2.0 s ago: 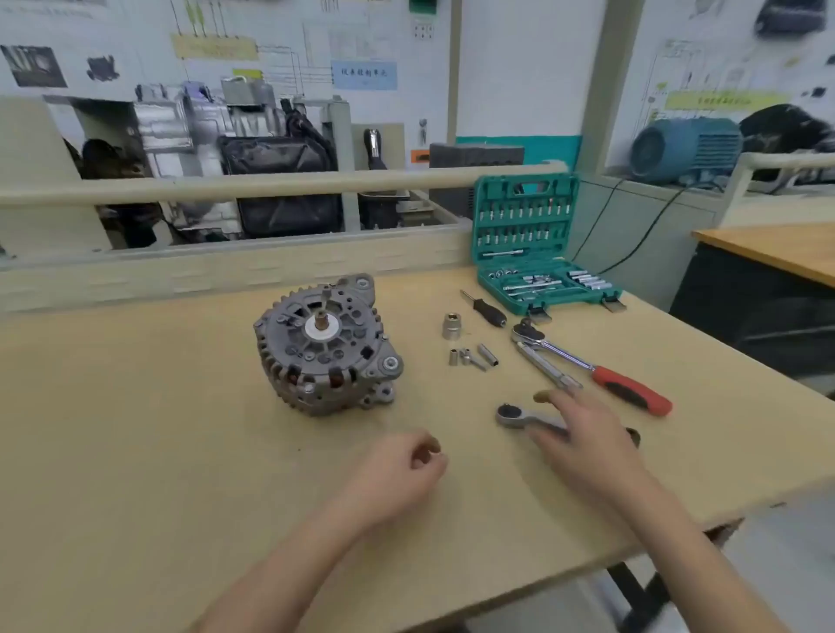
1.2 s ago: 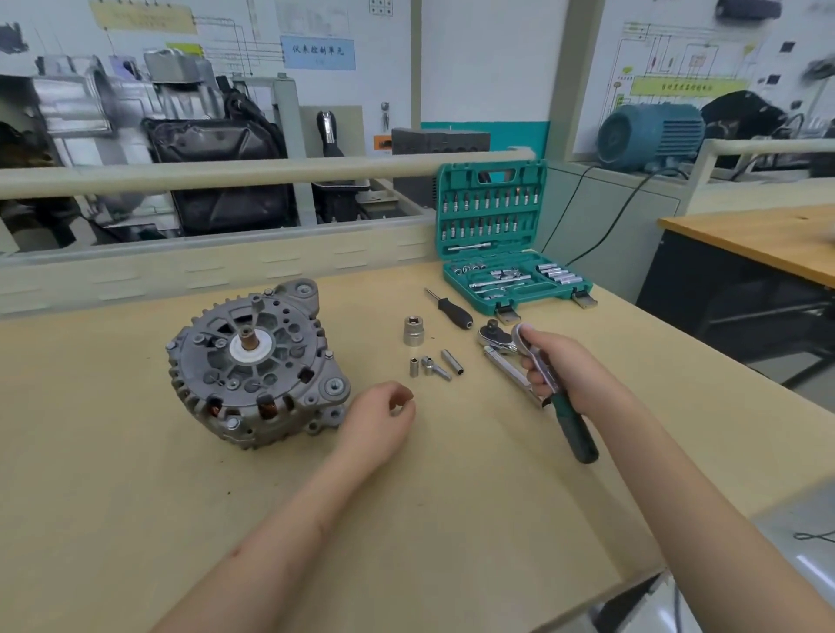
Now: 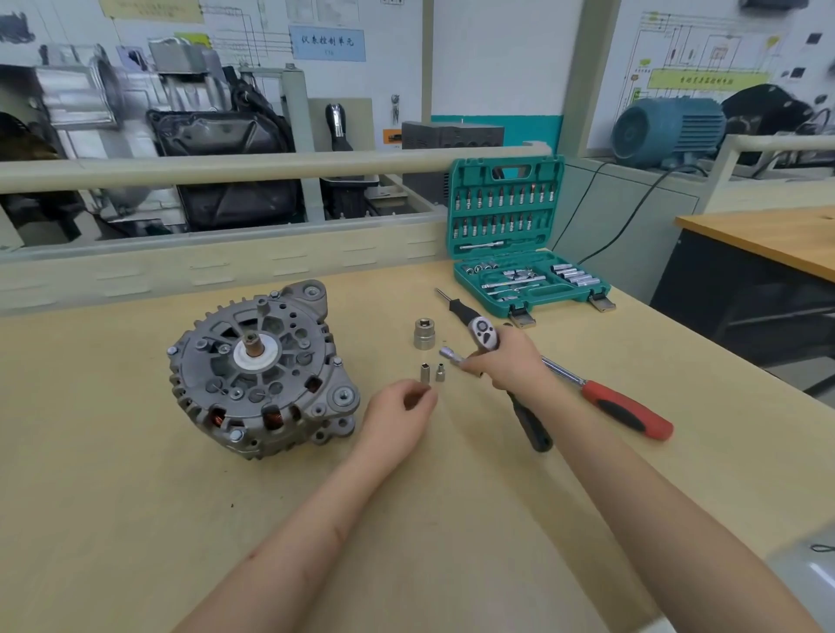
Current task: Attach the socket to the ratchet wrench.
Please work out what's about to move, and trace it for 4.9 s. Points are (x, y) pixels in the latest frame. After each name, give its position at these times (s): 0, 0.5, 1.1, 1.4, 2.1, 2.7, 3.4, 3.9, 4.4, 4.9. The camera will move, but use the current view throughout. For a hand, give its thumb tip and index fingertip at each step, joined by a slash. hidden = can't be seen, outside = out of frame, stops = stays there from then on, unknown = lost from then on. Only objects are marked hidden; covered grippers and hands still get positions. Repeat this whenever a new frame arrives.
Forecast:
green-handled ratchet wrench: (514, 389) (533, 414) (524, 433) (526, 438) (530, 462) (547, 446) (558, 425) (575, 418) (560, 434) (549, 442)
short chrome extension bar: (441, 369) (427, 362) (442, 379) (446, 377) (448, 411) (469, 387) (495, 354) (519, 342) (503, 358) (485, 368)
left hand: (432, 385)/(437, 389) (444, 354)/(439, 377) (445, 374)/(438, 387) (447, 374)/(440, 389) (458, 404)/(443, 425) (474, 388)/(449, 412) (469, 429)/(452, 396) (431, 374)/(421, 357) (427, 377)/(417, 382) (426, 382)/(413, 387)
right hand: (458, 362)/(471, 352) (477, 341)/(477, 372) (464, 364)/(469, 401) (470, 357)/(468, 395) (456, 368)/(478, 433) (488, 342)/(497, 404) (511, 328)/(518, 374) (528, 338)/(529, 360) (510, 359)/(514, 379) (497, 367)/(499, 384)

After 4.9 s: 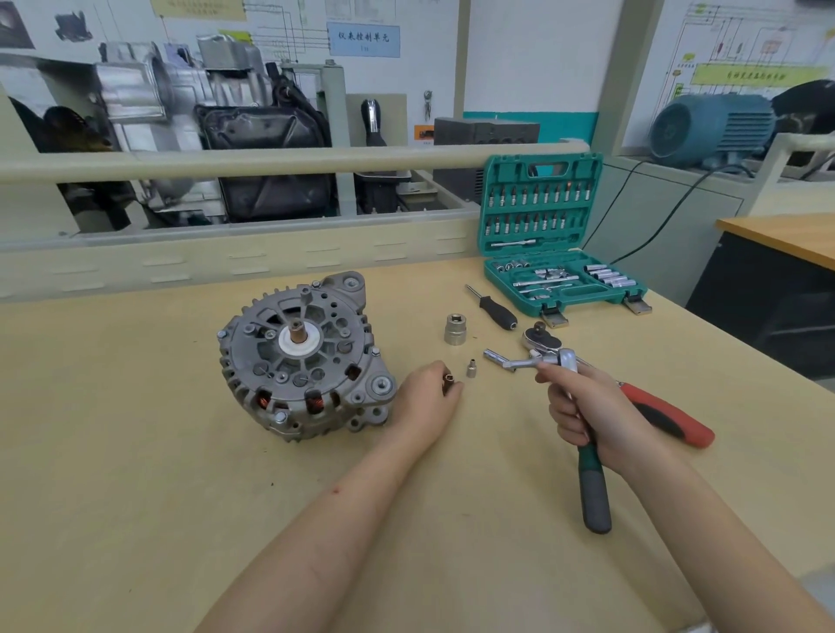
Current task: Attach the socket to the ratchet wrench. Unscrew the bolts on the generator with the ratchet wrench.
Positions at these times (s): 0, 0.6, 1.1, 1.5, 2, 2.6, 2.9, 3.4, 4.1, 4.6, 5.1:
green-handled ratchet wrench: (584, 441) (582, 441) (633, 439) (663, 451) (655, 443) (626, 432) (636, 430) (628, 421) (437, 330) (377, 355) (301, 298)
short chrome extension bar: (522, 364) (517, 366) (567, 362) (600, 368) (584, 353) (555, 346) (552, 345) (533, 362) (395, 348) (283, 396) (246, 411)
long chrome socket: (494, 358) (494, 358) (494, 358) (504, 349) (519, 336) (516, 346) (517, 355) (510, 372) (371, 361) (248, 415) (245, 424)
left hand: (457, 377)/(444, 381) (471, 383)/(460, 380) (492, 366)/(485, 326) (516, 349)/(518, 342) (509, 324)/(516, 332) (505, 330)/(520, 342) (498, 332)/(505, 369) (503, 346)/(510, 404) (248, 394)/(251, 390) (270, 441)/(266, 432) (280, 419)/(281, 404)
right hand: (532, 364)/(534, 381) (532, 350)/(526, 382) (581, 347)/(574, 378) (613, 355)/(604, 386) (611, 338)/(595, 373) (576, 328)/(571, 364) (568, 329)/(584, 365) (538, 335)/(559, 372) (381, 347)/(413, 344) (278, 399)/(309, 380) (226, 411)/(234, 394)

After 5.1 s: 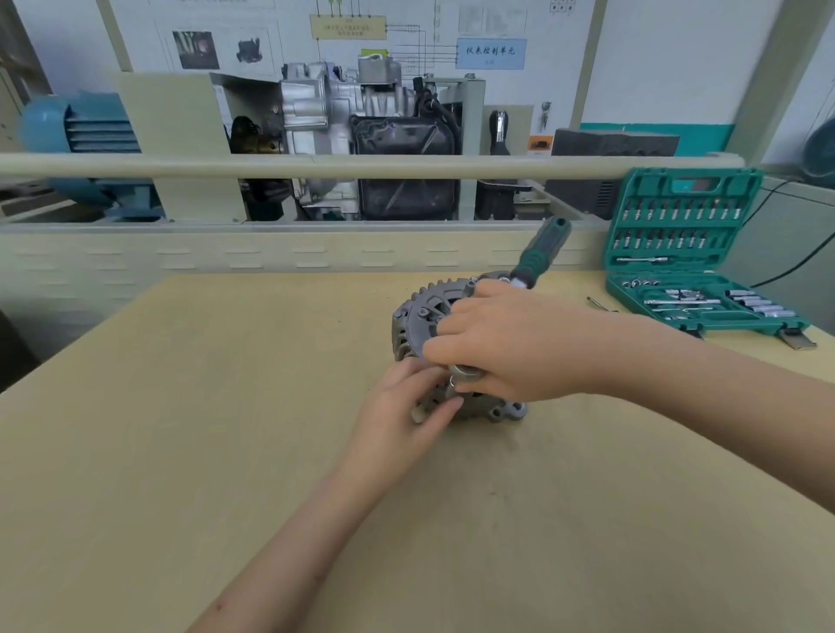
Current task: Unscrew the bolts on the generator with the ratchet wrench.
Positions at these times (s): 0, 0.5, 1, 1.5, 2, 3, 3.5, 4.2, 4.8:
green-handled ratchet wrench: (514, 287) (542, 305) (532, 316) (571, 387) (483, 347) (569, 392) (523, 291) (516, 292) (501, 282)
short chrome extension bar: (454, 380) (459, 376) (464, 372) (460, 366) hidden hidden (467, 361) (460, 362) (458, 363)
long chrome socket: (449, 392) (447, 387) (456, 383) (453, 380) (449, 388) (457, 379) stops
left hand: (457, 395)/(457, 382) (456, 398)/(453, 378) (468, 382)/(457, 382) (471, 386)/(462, 373) (487, 392)/(439, 331) (476, 380)/(463, 383) (470, 378)/(461, 374) stops
right hand: (435, 377)/(447, 364) (441, 368)/(476, 360) (465, 374)/(475, 351) (451, 363)/(497, 341) (441, 371)/(489, 355) (445, 366)/(475, 329) (479, 345)/(461, 324) (461, 353)/(438, 323) (459, 350)/(438, 331)

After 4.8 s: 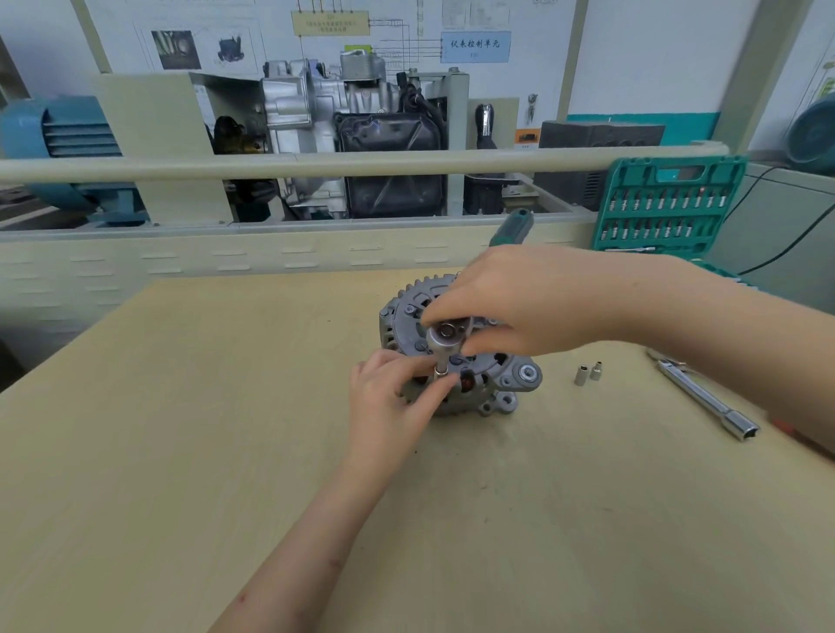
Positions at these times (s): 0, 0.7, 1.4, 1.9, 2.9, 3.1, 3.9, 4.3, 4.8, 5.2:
green-handled ratchet wrench: (483, 277) (494, 296) (460, 328) (491, 281) (460, 330) (494, 277) (536, 393) (491, 294) (486, 304) (546, 359)
right hand: (443, 346)/(422, 328) (435, 349)/(444, 327) (426, 354)/(473, 323) (443, 343)/(436, 318) (426, 346)/(468, 321) (438, 337)/(436, 312) (412, 359)/(482, 323) (426, 344)/(452, 319) (437, 344)/(459, 324) (423, 362)/(470, 323)

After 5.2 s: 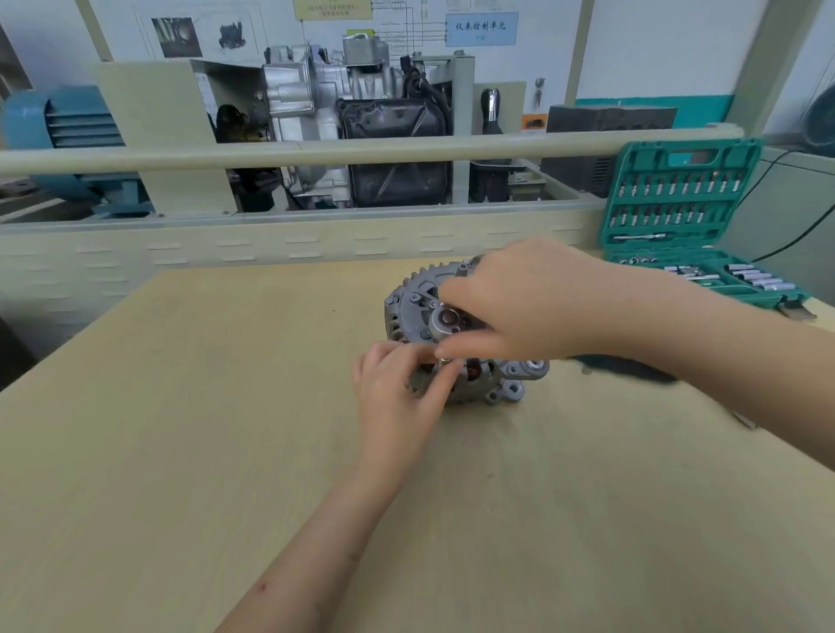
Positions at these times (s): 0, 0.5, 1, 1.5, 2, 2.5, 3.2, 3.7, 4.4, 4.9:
green-handled ratchet wrench: (555, 346) (551, 375) (546, 333) (466, 314) (467, 314) (467, 320) (468, 319) (470, 313) (556, 373) (470, 312)
right hand: (429, 350)/(476, 310) (434, 359)/(487, 314) (440, 345)/(480, 302) (431, 338)/(471, 306) (433, 334)/(463, 307) (439, 343)/(461, 318) (430, 346)/(472, 317) (445, 345)/(467, 307) (439, 350)/(478, 315) (435, 339)/(479, 304)

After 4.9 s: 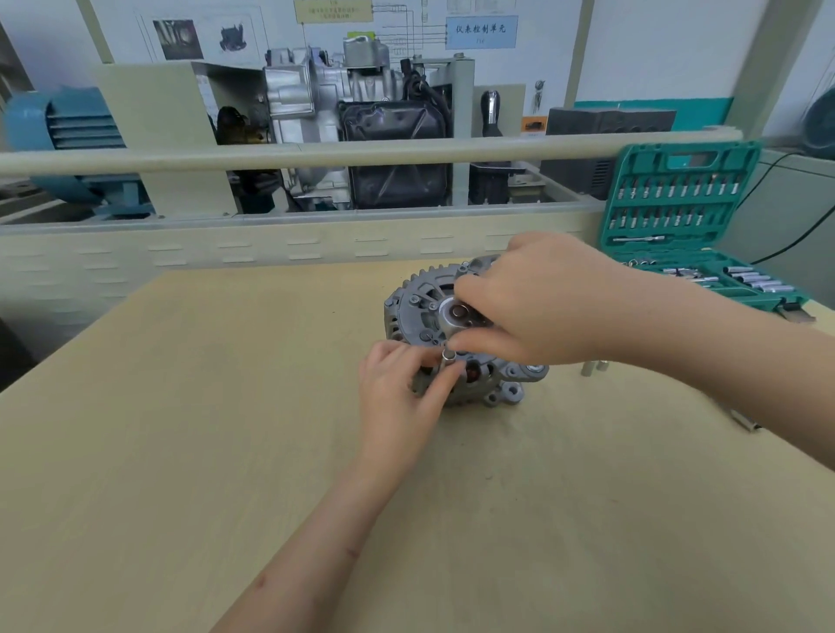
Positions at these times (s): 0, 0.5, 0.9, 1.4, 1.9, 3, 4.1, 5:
green-handled ratchet wrench: (470, 315) (467, 318) (470, 315) (461, 319) (556, 357) (466, 317) stops
right hand: (435, 341)/(479, 306) (441, 340)/(459, 313) (446, 330)/(463, 313) (428, 334)/(463, 311) (427, 347)/(478, 318) (432, 340)/(476, 307) (428, 341)/(471, 309) (436, 335)/(462, 312)

